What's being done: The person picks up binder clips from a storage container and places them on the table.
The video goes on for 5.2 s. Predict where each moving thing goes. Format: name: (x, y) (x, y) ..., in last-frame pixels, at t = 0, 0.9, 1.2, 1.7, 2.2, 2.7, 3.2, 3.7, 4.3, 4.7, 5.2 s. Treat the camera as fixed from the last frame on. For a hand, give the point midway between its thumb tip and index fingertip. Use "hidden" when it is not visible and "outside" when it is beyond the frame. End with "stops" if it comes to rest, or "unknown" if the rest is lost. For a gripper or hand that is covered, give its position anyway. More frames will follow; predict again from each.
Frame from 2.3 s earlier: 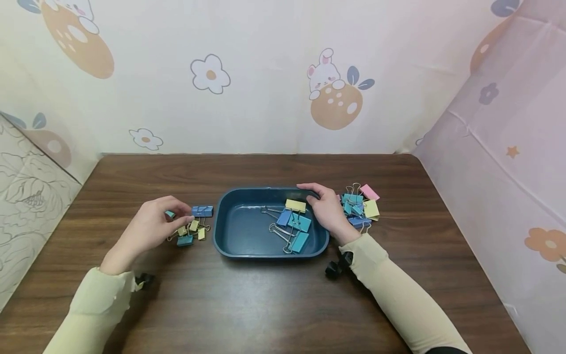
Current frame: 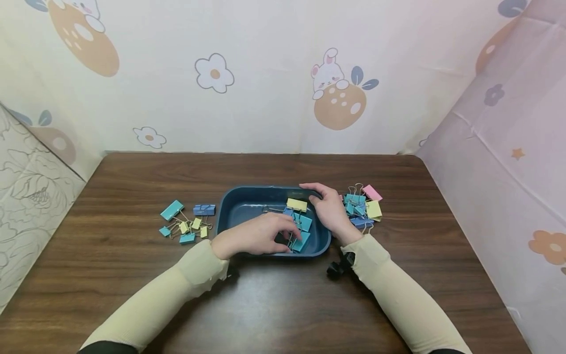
teal binder clip: (301, 241) (296, 244) (301, 242) (299, 228) (272, 209) (219, 203) (199, 219) (196, 229) stops
left hand: (304, 248) (308, 249) (311, 245) (306, 229) (277, 212) (224, 210) (204, 223) (201, 232) (208, 226) (247, 214) (284, 211)

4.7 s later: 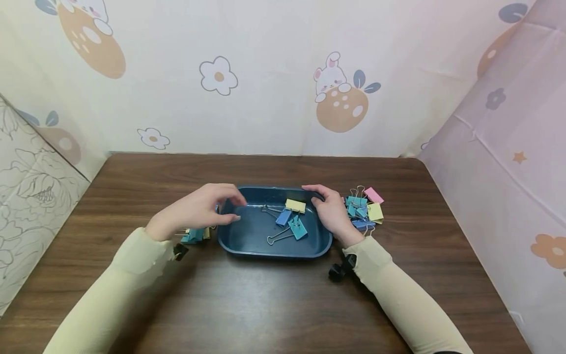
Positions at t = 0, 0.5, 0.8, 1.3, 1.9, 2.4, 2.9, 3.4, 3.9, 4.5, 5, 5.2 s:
yellow binder clip: (295, 206) (295, 206) (295, 206) (296, 208) (297, 216) (295, 213) (260, 194) (201, 198) (185, 211) stops
left hand: (249, 214) (286, 212) (291, 202) (303, 209) (303, 220) (299, 213) (260, 195) (199, 201) (186, 210) (188, 204) (221, 207) (248, 217)

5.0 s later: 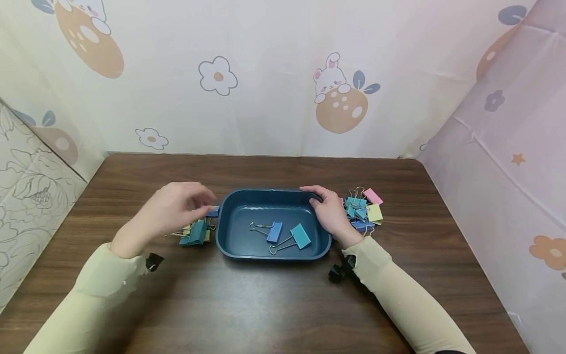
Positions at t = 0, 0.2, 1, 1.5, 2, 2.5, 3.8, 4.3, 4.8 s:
blue binder clip: (274, 232) (274, 232) (274, 232) (275, 232) (271, 228) (232, 206) (198, 215) stops
left hand: (221, 208) (247, 218) (290, 234) (288, 237) (284, 230) (244, 211) (204, 218) (218, 205) (275, 216)

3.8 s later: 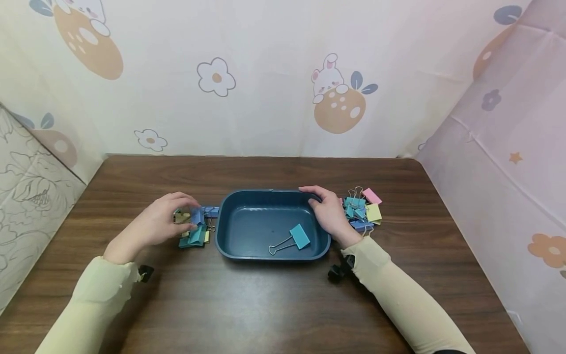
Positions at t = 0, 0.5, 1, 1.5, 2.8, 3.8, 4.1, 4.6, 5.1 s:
teal binder clip: (300, 237) (300, 237) (300, 237) (300, 237) (301, 235) (239, 196) (208, 200) (174, 226) (165, 237)
left hand: (203, 219) (216, 205) (273, 216) (307, 234) (316, 238) (249, 204) (218, 207) (189, 228) (179, 243)

